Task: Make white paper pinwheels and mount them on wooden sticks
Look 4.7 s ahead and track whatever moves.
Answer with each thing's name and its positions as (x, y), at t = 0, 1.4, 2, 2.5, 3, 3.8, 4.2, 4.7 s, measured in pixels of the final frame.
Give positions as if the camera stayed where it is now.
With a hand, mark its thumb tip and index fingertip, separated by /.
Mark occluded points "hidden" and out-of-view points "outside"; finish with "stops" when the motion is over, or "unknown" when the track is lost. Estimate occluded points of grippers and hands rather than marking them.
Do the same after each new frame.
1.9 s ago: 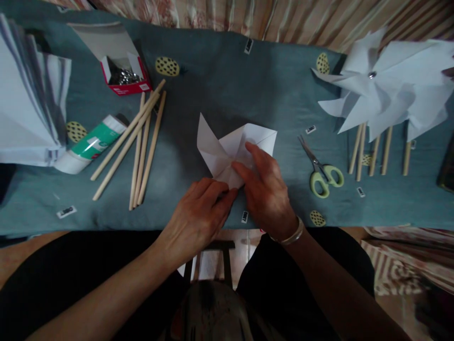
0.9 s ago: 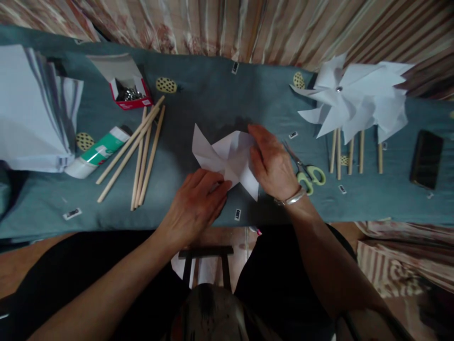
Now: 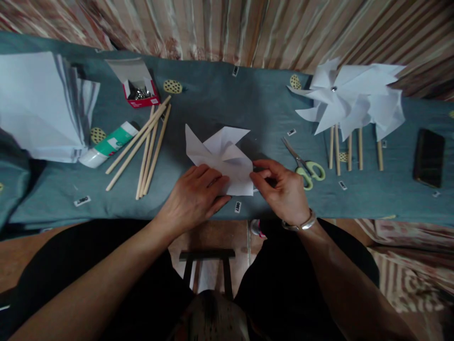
left hand: (231, 196)/(227, 184) (217, 196)/(227, 179) (216, 196)/(223, 185) (216, 196)/(223, 185) (215, 197)/(223, 188) (220, 196)/(220, 181) (226, 190)/(224, 167) (226, 191)/(222, 169)
right hand: (253, 175)/(250, 166) (230, 169)/(228, 171) (226, 168)/(226, 171) (227, 167)/(224, 172) (226, 167)/(219, 167) (229, 173)/(214, 163) stops

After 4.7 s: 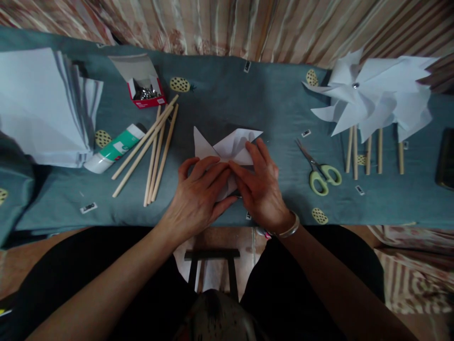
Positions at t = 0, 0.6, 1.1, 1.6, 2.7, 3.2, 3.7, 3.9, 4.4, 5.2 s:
left hand: (238, 198)/(234, 174) (237, 197)/(233, 175) (237, 196)/(235, 175) (237, 195)/(236, 174) (235, 196)/(233, 178) (236, 195)/(237, 178) (236, 195)/(236, 178) (235, 195)/(235, 177) (228, 190)/(235, 179) (227, 188)/(236, 172)
right hand: (240, 177)/(226, 166) (242, 177)/(228, 162) (241, 177)/(227, 165) (242, 174)/(228, 161) (248, 174)/(226, 153) (246, 175)/(227, 165) (256, 168)/(247, 146) (246, 167)/(251, 138) (243, 159)/(249, 137) (236, 165)/(251, 136)

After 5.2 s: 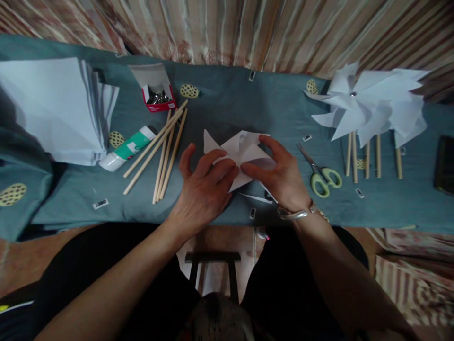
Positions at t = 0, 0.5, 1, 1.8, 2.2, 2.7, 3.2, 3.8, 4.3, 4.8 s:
white paper pinwheel: (238, 163) (261, 156) (260, 167) (243, 161) (213, 148) outside outside outside outside outside
left hand: (233, 187)/(242, 173) (237, 170)/(203, 114) (266, 176)/(259, 164) (250, 166)/(241, 158) (220, 154)/(210, 144) outside outside outside outside outside
right hand: (241, 166)/(255, 139) (268, 160)/(291, 121) (264, 176)/(296, 124) (295, 162)/(324, 118) (274, 155)/(272, 148) (168, 110)/(164, 112) (153, 95)/(159, 99) (145, 98)/(151, 94) (152, 100)/(153, 99) unknown

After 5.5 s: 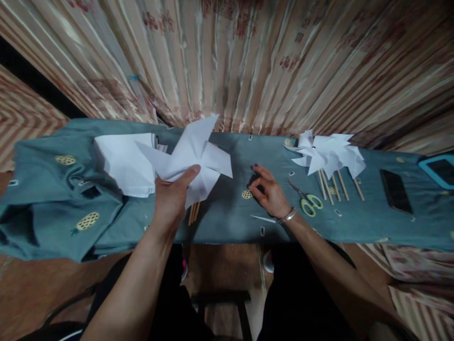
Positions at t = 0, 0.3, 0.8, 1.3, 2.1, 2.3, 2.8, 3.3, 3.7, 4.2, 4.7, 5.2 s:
white paper pinwheel: (196, 163) (222, 163) (238, 167) (237, 167) (254, 180) (254, 181) (255, 184) (256, 185) (255, 186) (255, 187) (257, 188) (259, 193)
silver thumbtack: hidden hidden hidden hidden (261, 184) (260, 186) (262, 188) (264, 189) (263, 189) (264, 191) (261, 193) (263, 197)
left hand: (199, 164)/(191, 162) (227, 166)/(218, 163) (243, 168)/(235, 164) (241, 169)/(234, 164) (257, 184)/(253, 183) (258, 185)/(255, 183) (261, 188)/(256, 187) (263, 191)/(256, 187) (262, 192)/(255, 188) (264, 194)/(258, 187) (262, 194)/(257, 189) (262, 198)/(256, 196)
right hand: (248, 186)/(249, 189) (252, 190)/(252, 191) (253, 191)/(247, 192) (261, 190)/(257, 190) (265, 189)/(261, 190) (265, 189)/(261, 190) (264, 191)/(265, 191) (265, 192)/(266, 192) (264, 192)/(266, 193) (264, 193)/(265, 192) (268, 195)/(264, 180) (264, 199)/(264, 194)

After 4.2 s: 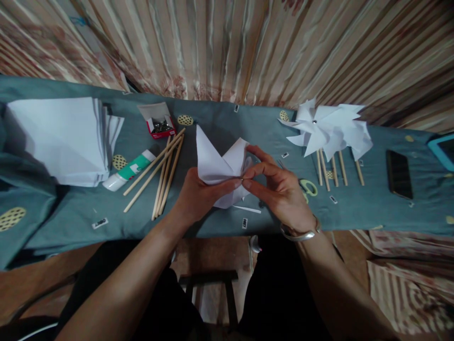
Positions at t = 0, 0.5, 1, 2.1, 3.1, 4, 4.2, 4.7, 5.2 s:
white paper pinwheel: (231, 173) (234, 176) (238, 181) (238, 176) (233, 179) (232, 184) (235, 183) (250, 189) (256, 203)
wooden stick: (154, 173) (154, 173) (154, 173) (154, 173) (154, 173) (154, 173) (154, 173) (162, 158) (161, 168)
left hand: (242, 183)/(237, 173) (240, 183)/(235, 176) (241, 188)/(235, 185) (239, 182)/(237, 177) (234, 181)/(232, 182) (238, 188)/(235, 181) (239, 197)/(236, 179) (166, 160)/(171, 154) (177, 160)/(183, 156)
right hand: (242, 182)/(244, 181) (246, 185)/(244, 164) (243, 189)/(244, 183) (240, 183)/(239, 183) (236, 183)/(236, 180) (236, 184)/(237, 181) (239, 185)/(238, 183) (258, 192)/(254, 189) (264, 205)/(257, 200)

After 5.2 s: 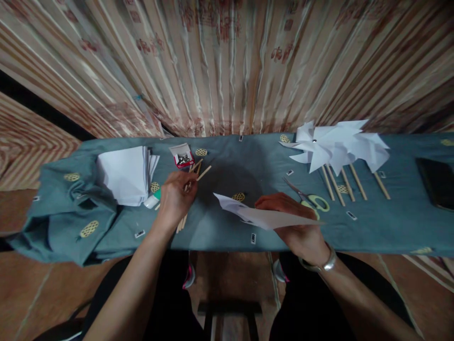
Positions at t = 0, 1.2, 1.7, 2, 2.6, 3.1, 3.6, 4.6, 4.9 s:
white paper pinwheel: (255, 216) (258, 226) (256, 227) (256, 227) (260, 225) (257, 233) stops
wooden stick: (184, 190) (252, 207) (251, 208) (252, 209) (246, 214) (216, 225) (210, 230) stops
left hand: (195, 184)/(200, 180) (242, 219)/(244, 214) (243, 219)/(245, 214) (247, 218)/(245, 213) (237, 223)/(246, 217) (227, 228)/(241, 220) (228, 236)/(243, 220) (228, 229)/(239, 219) (229, 228)/(239, 220)
right hand: (263, 218)/(256, 213) (262, 227)/(261, 214) (258, 228)/(259, 215) (260, 226)/(260, 216) (268, 221)/(262, 218) (269, 227)/(262, 206) (263, 230)/(256, 215) (256, 230)/(251, 210) (256, 227)/(250, 213)

